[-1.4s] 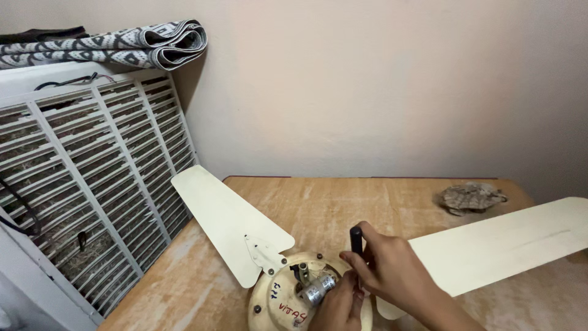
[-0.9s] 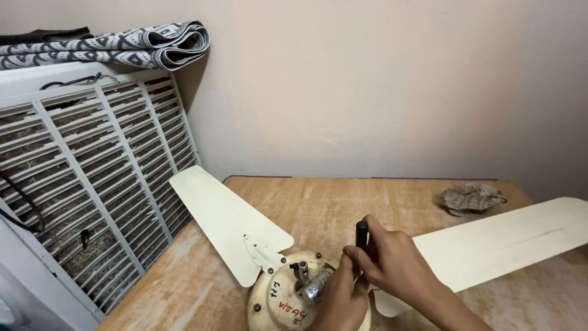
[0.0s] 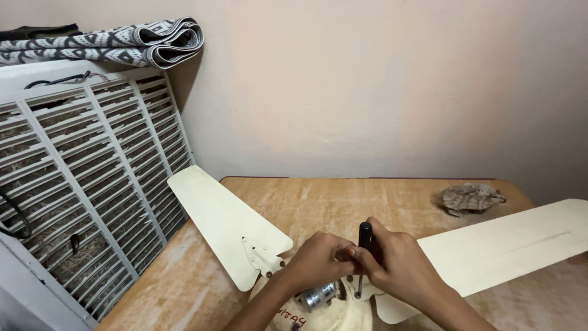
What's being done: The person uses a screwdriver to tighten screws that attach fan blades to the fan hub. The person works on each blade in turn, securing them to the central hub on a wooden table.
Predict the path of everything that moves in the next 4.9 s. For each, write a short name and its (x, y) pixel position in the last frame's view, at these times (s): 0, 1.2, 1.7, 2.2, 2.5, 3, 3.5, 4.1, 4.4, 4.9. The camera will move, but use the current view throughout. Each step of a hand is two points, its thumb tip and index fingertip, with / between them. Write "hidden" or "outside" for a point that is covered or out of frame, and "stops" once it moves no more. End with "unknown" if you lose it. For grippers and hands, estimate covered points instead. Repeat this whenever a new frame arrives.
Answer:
black-handled screwdriver: (363, 257) (359, 258) (360, 258) (358, 258) (359, 256) (356, 257) (359, 258) (351, 260) (354, 257) (356, 256)
left hand: (354, 267)/(354, 265) (361, 274)/(352, 268) (361, 275)/(352, 269) (360, 274)/(354, 267) (359, 272)/(355, 268) (358, 276)/(353, 268) (357, 283)/(353, 272) (354, 285)/(347, 273) (353, 281)/(350, 275) (355, 276)/(352, 270)
right hand: (355, 251)/(369, 239) (363, 244)/(354, 219) (363, 246)/(356, 223) (360, 245)/(357, 222) (357, 237)/(357, 224) (364, 243)/(353, 226) (359, 243)/(360, 234) (354, 253)/(345, 238) (354, 244)/(355, 234) (363, 241)/(353, 232)

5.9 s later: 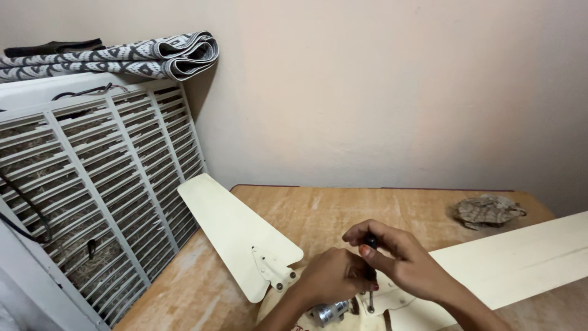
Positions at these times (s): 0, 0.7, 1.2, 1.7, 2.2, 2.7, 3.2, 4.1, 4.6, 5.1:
black-handled screwdriver: (370, 270) (369, 274) (365, 271) (368, 268) (367, 259) stops
left hand: (372, 289)/(370, 285) (376, 302)/(360, 296) (372, 297)/(356, 286) (371, 293)/(359, 287) (366, 274)/(367, 272) (366, 273)/(358, 273) (370, 275)/(357, 278) (362, 273)/(368, 271) (369, 272)/(356, 270) (364, 272)/(358, 276)
right hand: (359, 247)/(349, 241) (365, 256)/(360, 259) (357, 256)/(356, 250) (349, 251)/(366, 234) (360, 243)/(363, 229) (354, 246)/(365, 233) (360, 246)/(350, 230) (363, 246)/(356, 237) (364, 249)/(354, 233) (366, 247)/(367, 241)

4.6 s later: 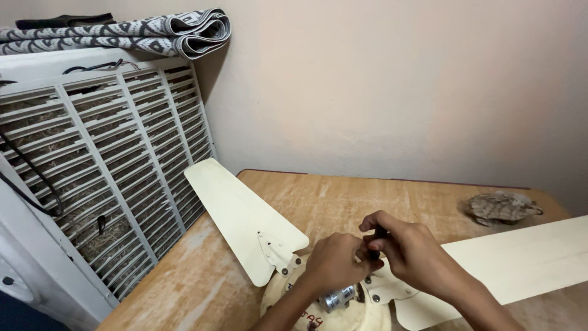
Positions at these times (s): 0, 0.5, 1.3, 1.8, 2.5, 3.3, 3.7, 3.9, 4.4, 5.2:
black-handled screwdriver: (374, 250) (374, 251) (368, 250) (370, 250) (369, 248) stops
left hand: (378, 265)/(364, 263) (373, 265)/(367, 269) (368, 267)/(371, 264) (362, 267)/(362, 258) (369, 262)/(370, 260) (374, 264)/(371, 270) (367, 264)/(367, 265) stops
right hand: (375, 242)/(365, 225) (376, 240)/(378, 234) (375, 253)/(362, 227) (358, 242)/(376, 227) (362, 231)/(366, 229) (370, 186)/(359, 203) (354, 195)/(346, 214) (361, 228)/(348, 227) (366, 230)/(362, 227) (360, 232)/(363, 222)

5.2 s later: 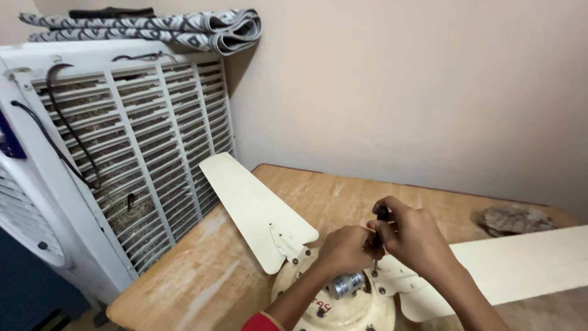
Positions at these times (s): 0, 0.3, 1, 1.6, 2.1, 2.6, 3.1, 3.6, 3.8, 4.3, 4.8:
black-handled screwdriver: (379, 237) (373, 237) (332, 212) (323, 200) (321, 211) (320, 213) stops
left hand: (379, 254)/(378, 255) (370, 248)/(376, 245) (319, 223)/(324, 218) (313, 230)/(319, 226) (317, 237)/(320, 235) (310, 237)/(313, 232) stops
right hand: (375, 222)/(379, 213) (372, 232)/(372, 219) (330, 210)/(338, 203) (317, 194)/(321, 188) (318, 205)/(315, 201) (323, 208)/(320, 196) (327, 209)/(323, 198) (326, 211)/(319, 197) (327, 213)/(316, 200) (325, 214)/(314, 204) (320, 210)/(317, 201)

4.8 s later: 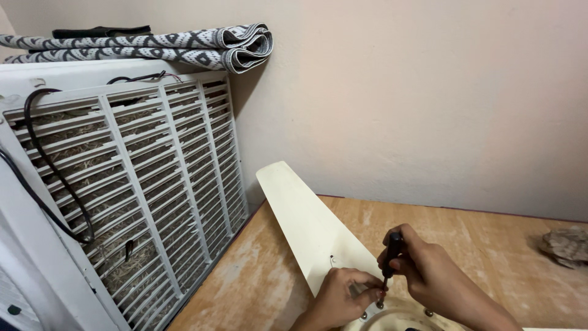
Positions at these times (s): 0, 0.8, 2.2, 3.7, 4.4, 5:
black-handled screwdriver: (389, 265) (388, 265) (379, 269) (384, 269) (382, 269) (373, 272)
left hand: (382, 294)/(383, 287) (383, 296)/(385, 288) (381, 290)/(381, 292) (383, 289)/(386, 292) (382, 288)/(387, 287) (371, 297)/(372, 294)
right hand: (397, 260)/(390, 247) (397, 261)/(391, 247) (381, 257)/(374, 248) (387, 258)/(382, 238) (377, 259)/(379, 235) (368, 261)/(370, 237)

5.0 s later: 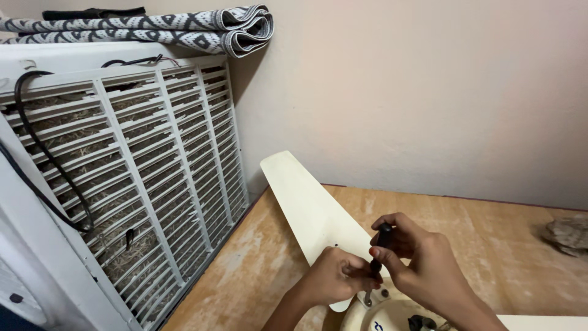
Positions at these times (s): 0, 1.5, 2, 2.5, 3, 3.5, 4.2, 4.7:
black-handled screwdriver: (378, 259) (365, 266) (365, 262) (374, 265) (364, 270) (362, 269) (373, 264) (373, 268)
left hand: (375, 284)/(376, 281) (369, 285)/(363, 282) (365, 277)/(368, 276) (377, 283)/(378, 286) (365, 287)/(365, 284) (363, 277)/(357, 278) (370, 282)/(378, 273) (382, 287)/(379, 284)
right hand: (372, 249)/(375, 224) (363, 262)/(358, 237) (366, 251)/(366, 229) (374, 257)/(354, 235) (361, 262)/(357, 256) (363, 259)/(355, 250) (374, 253)/(363, 236) (380, 267)/(390, 254)

